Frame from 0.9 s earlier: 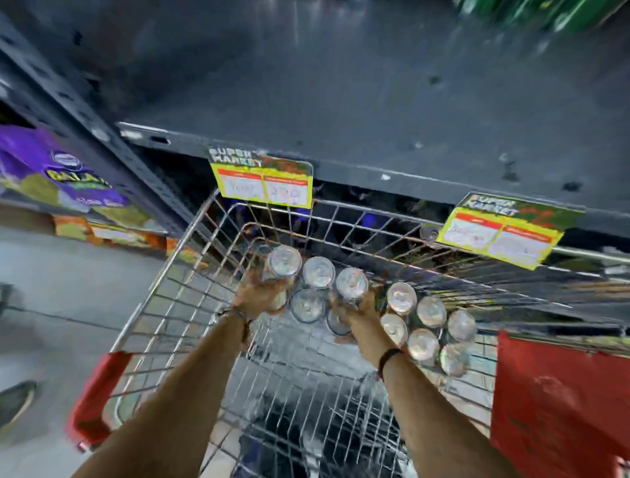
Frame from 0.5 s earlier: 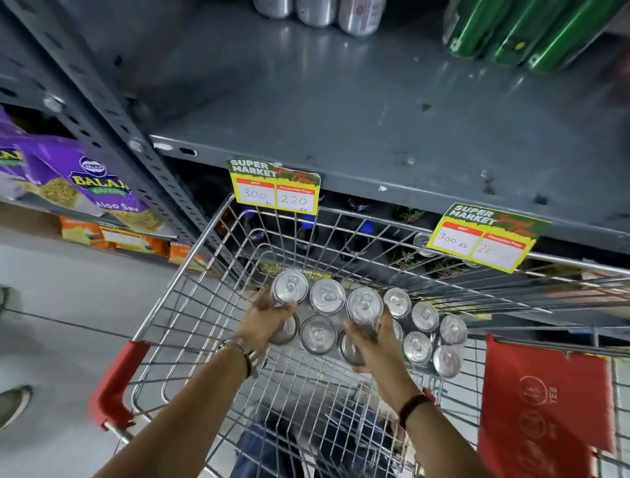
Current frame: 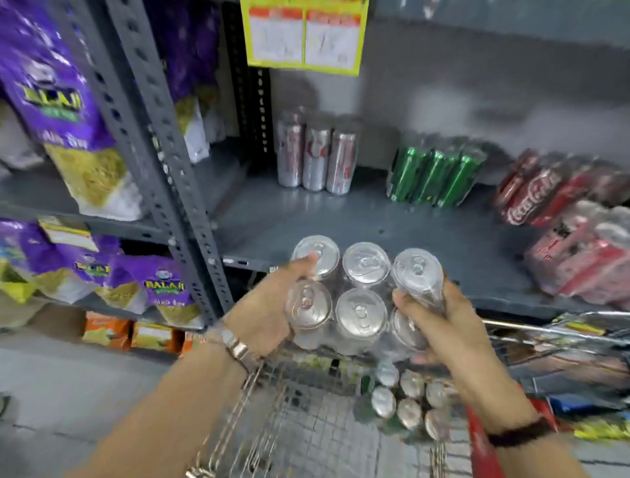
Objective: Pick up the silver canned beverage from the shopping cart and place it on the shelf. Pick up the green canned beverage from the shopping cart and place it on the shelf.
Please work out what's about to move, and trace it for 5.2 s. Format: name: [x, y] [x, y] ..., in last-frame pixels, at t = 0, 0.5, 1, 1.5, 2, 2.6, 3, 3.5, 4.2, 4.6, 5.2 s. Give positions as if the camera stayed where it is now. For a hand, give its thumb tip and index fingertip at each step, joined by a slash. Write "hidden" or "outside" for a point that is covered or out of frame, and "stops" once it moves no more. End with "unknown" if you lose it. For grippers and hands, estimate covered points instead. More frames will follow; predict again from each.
six-pack of silver cans: [363, 294] [323, 202] [306, 206] [293, 205] stops
six-pack of green cans: [408, 400] [408, 400] [408, 400] [412, 393] [412, 403] [505, 317] [490, 205] [458, 215] [452, 229] stops
left hand: [321, 262]/[338, 280] [297, 142]/[299, 155] [285, 171]/[274, 161] [399, 374]/[369, 350] [400, 391]/[384, 366] [459, 283]/[463, 277] [457, 170]/[457, 175] [438, 185]/[409, 194] [419, 272]/[398, 244] stops
right hand: [394, 289]/[410, 274] [346, 165]/[353, 165] [365, 180]/[375, 177] [433, 396]/[446, 390] [421, 408]/[436, 398] [522, 314]/[534, 307] [509, 189]/[513, 184] [504, 211]/[508, 201] [456, 279]/[483, 257] stops

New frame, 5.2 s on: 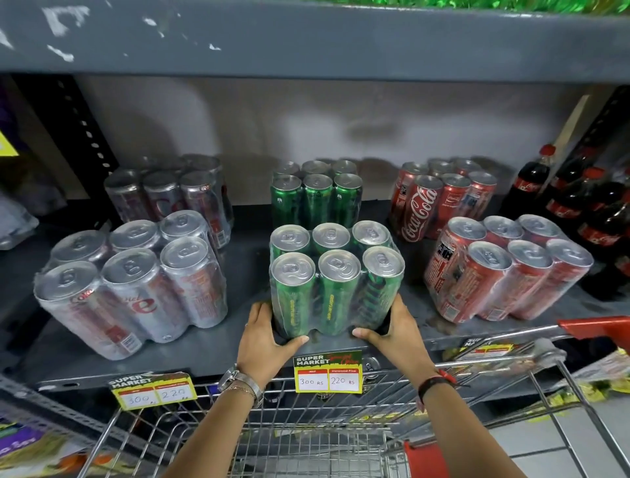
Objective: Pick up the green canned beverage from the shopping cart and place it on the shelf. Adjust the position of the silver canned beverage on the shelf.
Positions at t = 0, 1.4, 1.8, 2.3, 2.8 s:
six-pack of silver cans: [136, 283] [150, 286] [147, 288] [145, 287] [143, 284]
left hand: [306, 335]/[281, 306] [130, 351]/[104, 322] [128, 353]/[103, 321] [128, 354]/[101, 323] [125, 355]/[101, 328]
right hand: [351, 334]/[374, 299] [174, 347]/[211, 307] [170, 348]/[208, 310] [167, 351]/[206, 316] [167, 352]/[205, 320]

